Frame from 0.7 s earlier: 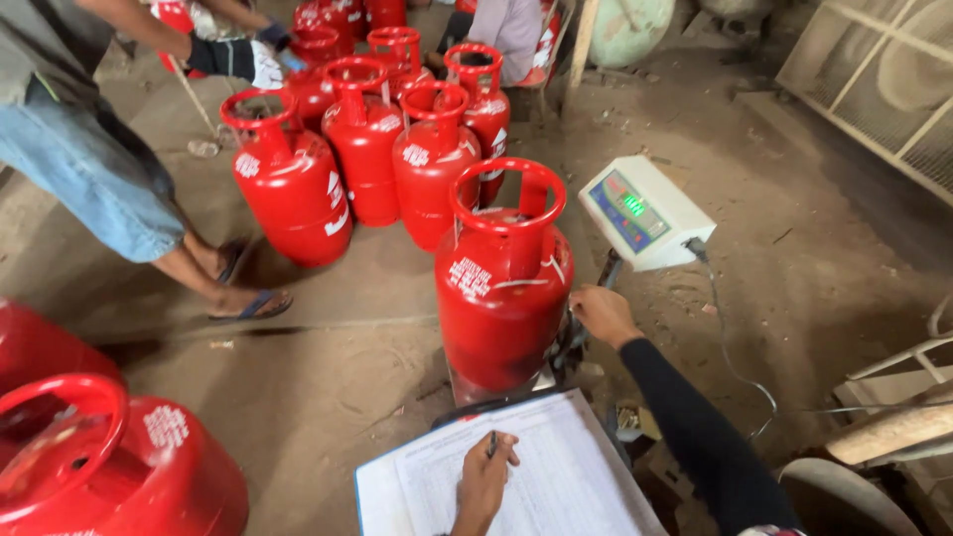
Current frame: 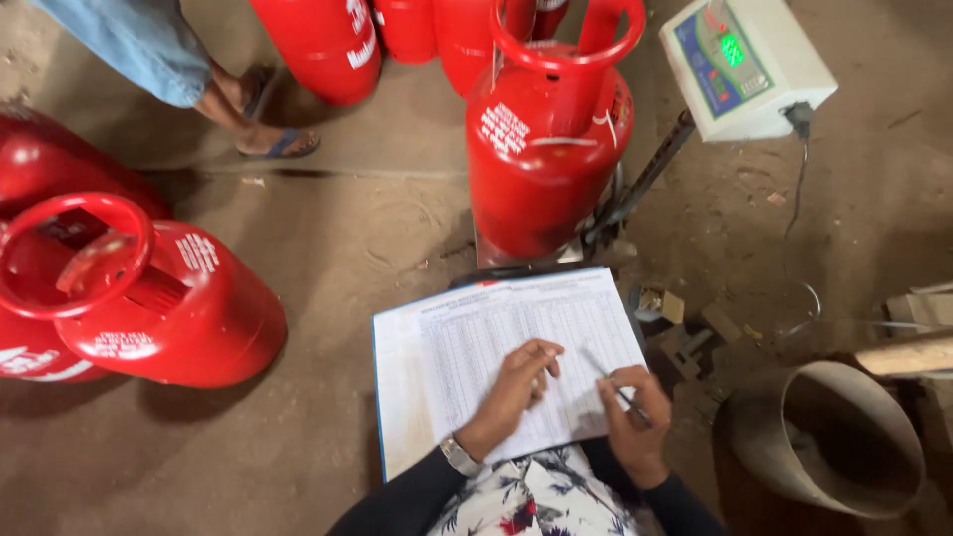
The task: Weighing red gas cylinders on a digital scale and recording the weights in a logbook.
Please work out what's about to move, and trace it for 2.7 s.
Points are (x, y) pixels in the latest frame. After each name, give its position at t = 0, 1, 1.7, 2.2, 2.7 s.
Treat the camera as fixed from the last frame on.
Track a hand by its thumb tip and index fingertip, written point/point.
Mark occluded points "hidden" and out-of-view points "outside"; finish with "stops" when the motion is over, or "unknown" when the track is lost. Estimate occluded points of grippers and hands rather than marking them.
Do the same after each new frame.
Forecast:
black and gold pen: (616, 389) (529, 428) (498, 437) (504, 442) (508, 443)
left hand: (548, 349)/(565, 355) (525, 350)/(513, 320) (433, 370)/(405, 321) (430, 369)/(413, 327) (431, 370)/(414, 329)
right hand: (599, 389)/(606, 386) (542, 434)/(527, 402) (476, 436)/(475, 426) (478, 440)/(480, 438) (478, 442)/(480, 440)

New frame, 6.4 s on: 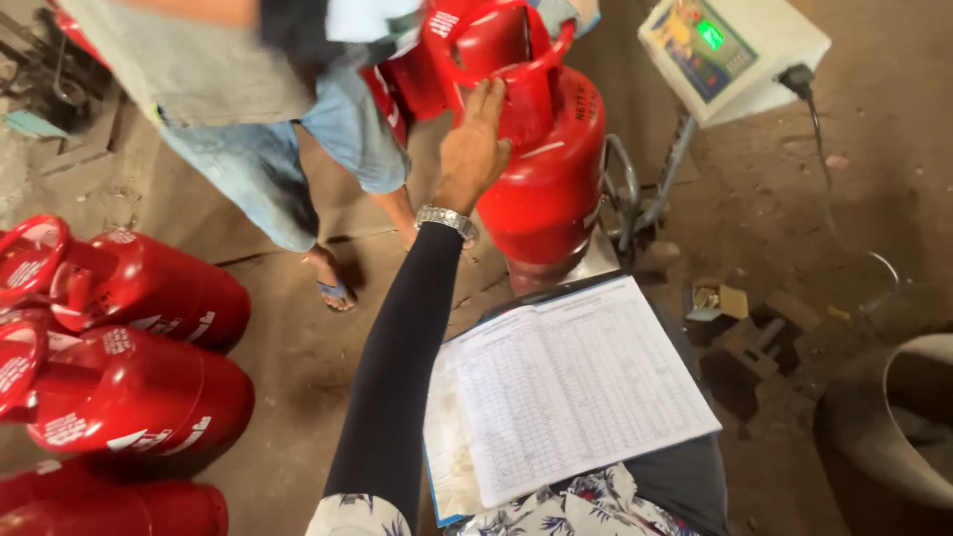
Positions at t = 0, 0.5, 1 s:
left hand: (502, 144)/(490, 78) (476, 123)/(479, 67) (481, 197)/(475, 191)

